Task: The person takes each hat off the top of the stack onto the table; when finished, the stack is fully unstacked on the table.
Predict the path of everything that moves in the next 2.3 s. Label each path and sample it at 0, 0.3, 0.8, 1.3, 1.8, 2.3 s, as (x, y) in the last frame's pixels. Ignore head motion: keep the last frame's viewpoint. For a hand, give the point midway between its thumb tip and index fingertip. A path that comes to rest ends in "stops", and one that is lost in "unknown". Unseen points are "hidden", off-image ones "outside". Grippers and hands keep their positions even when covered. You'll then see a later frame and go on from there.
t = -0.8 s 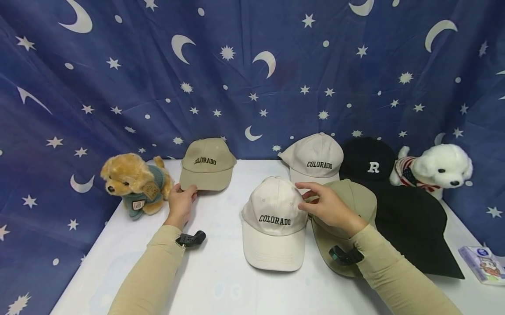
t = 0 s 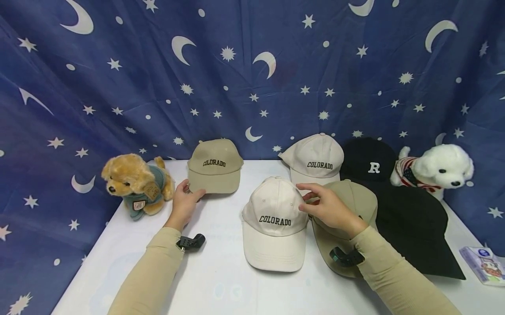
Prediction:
khaki COLORADO baseball cap: (215, 166) (219, 168) (230, 169) (240, 170) (248, 169) (257, 168)
left hand: (194, 184) (200, 185) (212, 185) (223, 185) (233, 185) (239, 183)

